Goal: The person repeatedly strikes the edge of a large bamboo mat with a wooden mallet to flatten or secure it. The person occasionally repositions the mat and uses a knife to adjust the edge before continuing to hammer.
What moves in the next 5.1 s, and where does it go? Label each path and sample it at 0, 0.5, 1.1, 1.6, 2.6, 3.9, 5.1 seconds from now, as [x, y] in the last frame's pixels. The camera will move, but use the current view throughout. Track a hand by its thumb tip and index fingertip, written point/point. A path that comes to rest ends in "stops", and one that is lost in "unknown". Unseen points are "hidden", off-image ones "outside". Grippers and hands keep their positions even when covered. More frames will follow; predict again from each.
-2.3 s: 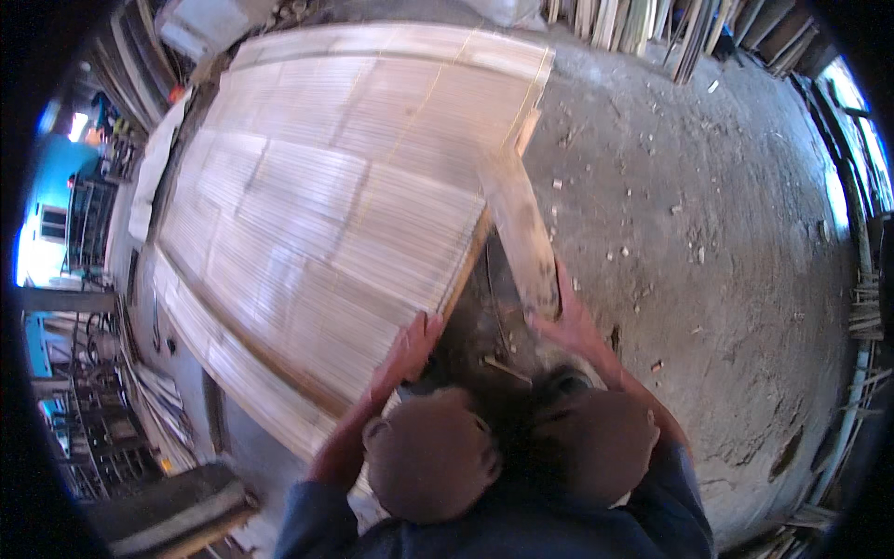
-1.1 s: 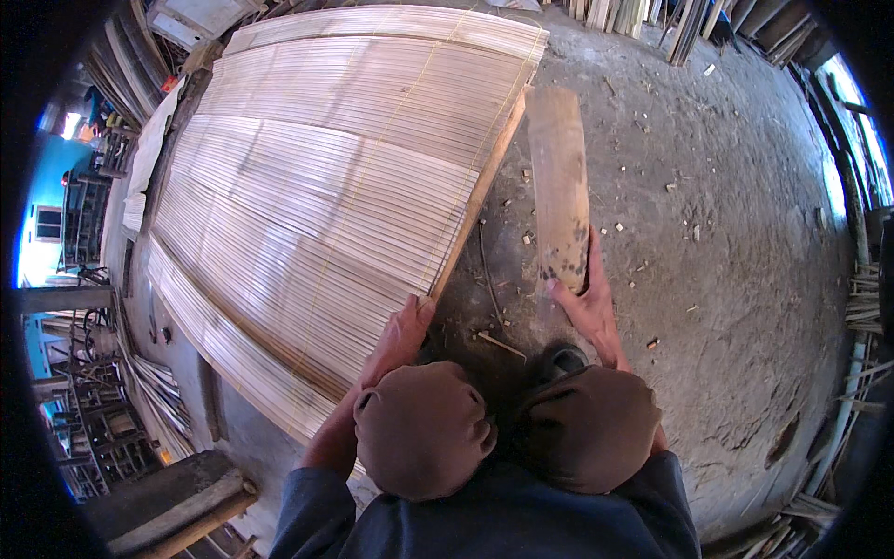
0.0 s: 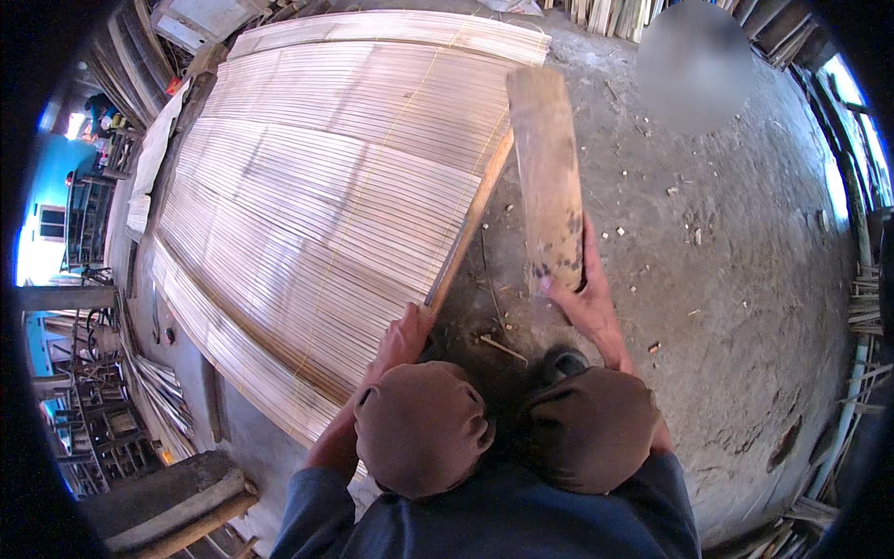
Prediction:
thick bamboo mallet: [548, 182] [496, 250] [573, 226] [591, 238] [576, 248] stops
knife with wooden handle: [440, 274] [437, 286] [436, 284] [500, 274] [629, 252] [591, 228] [591, 228]
large bamboo slat mat: [324, 203] [324, 203] [324, 203] [324, 203] [324, 203] [324, 203] [301, 244]
left hand: [426, 328]/[422, 318] [423, 338]/[421, 328] [434, 323]/[421, 312] [471, 303]/[462, 302] [561, 324]/[560, 307] [338, 401]/[308, 403] [284, 440]/[301, 436]
right hand: [544, 281]/[581, 218] [524, 327]/[536, 273] [568, 306]/[602, 260] [595, 300]/[617, 260] [622, 206]/[630, 181] [507, 237]/[510, 247] [493, 109]/[489, 117]

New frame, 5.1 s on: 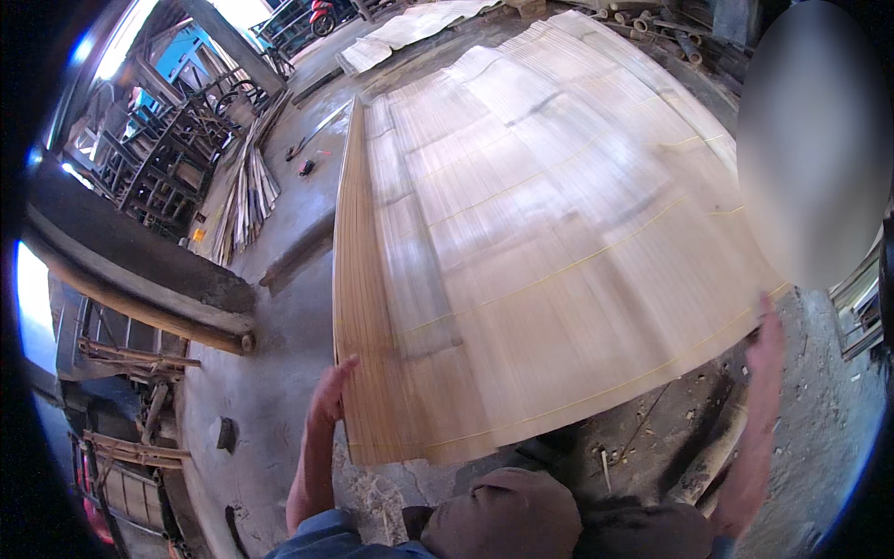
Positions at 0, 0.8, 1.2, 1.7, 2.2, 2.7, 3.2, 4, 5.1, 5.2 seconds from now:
large bamboo slat mat: [531, 231] [522, 218] [558, 246] [592, 235] [593, 235] [590, 231] [619, 242] [622, 225] stops
left hand: [353, 361]/[367, 369] [562, 434]/[581, 402] [530, 417]/[554, 394] [520, 414]/[551, 393] [521, 415]/[555, 393] [529, 415]/[555, 393] [529, 419]/[569, 396] [595, 370]/[599, 328] [588, 364]/[594, 330] [586, 363]/[592, 328]
right hand: [763, 299]/[748, 296] [751, 340]/[741, 342] [724, 338]/[720, 342] [707, 356]/[693, 360] [724, 319]/[720, 325] [771, 288]/[767, 305] [772, 285]/[771, 301] [704, 402]/[706, 390] [626, 430]/[628, 424] [633, 432]/[636, 426]

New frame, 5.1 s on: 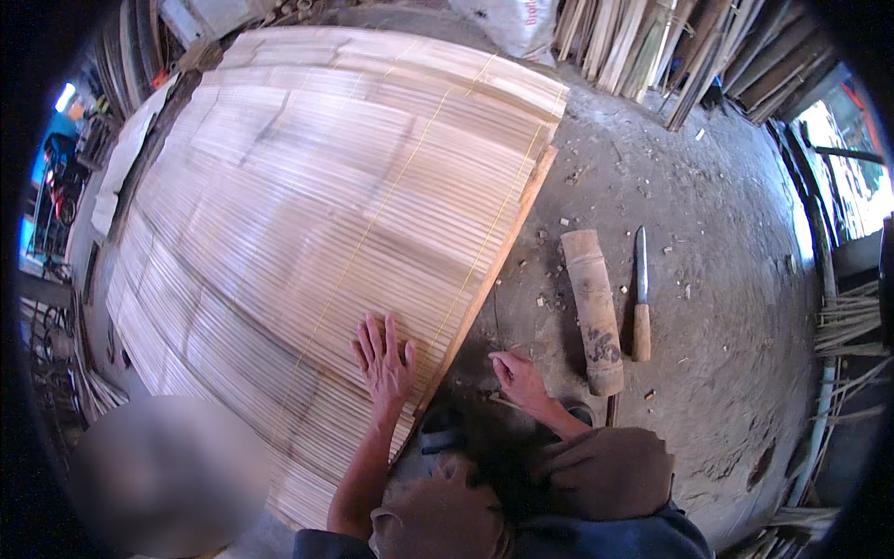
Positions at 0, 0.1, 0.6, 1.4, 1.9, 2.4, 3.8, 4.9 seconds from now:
knife with wooden handle: [641, 295] [641, 295] [641, 295] [641, 295] [641, 295] [641, 295] [641, 295] [448, 281]
right hand: [494, 363]/[492, 357] [502, 359]/[500, 352] [506, 357]/[507, 351] [506, 355]/[506, 349] [507, 354]/[506, 349] [508, 353]/[509, 349] [575, 330]/[582, 315] [584, 362]/[617, 328]

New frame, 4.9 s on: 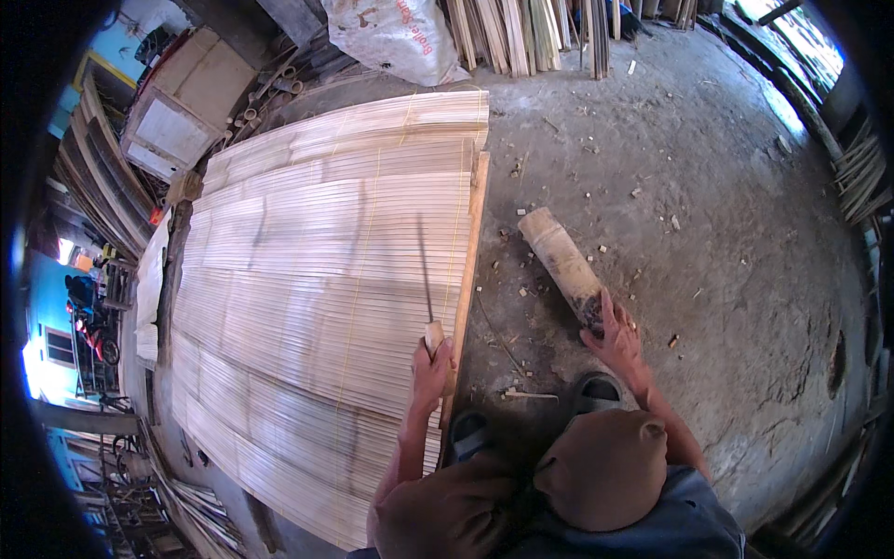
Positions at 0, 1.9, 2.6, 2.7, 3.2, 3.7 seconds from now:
thick bamboo mallet: [568, 271] [515, 224] [559, 244] [557, 231] [523, 159] [524, 235]
knife with wooden handle: [429, 305] [448, 287] [458, 288] [457, 291] stops
left hand: [449, 338]/[446, 346] [449, 315]/[435, 309] [463, 316]/[446, 317] [462, 316]/[448, 322] [462, 323]/[450, 323] [470, 330]/[451, 326]
right hand: [587, 334]/[605, 289] [536, 289]/[549, 237] [568, 314]/[592, 265] [570, 305]/[596, 249] [527, 254]/[570, 180] [546, 305]/[564, 246]

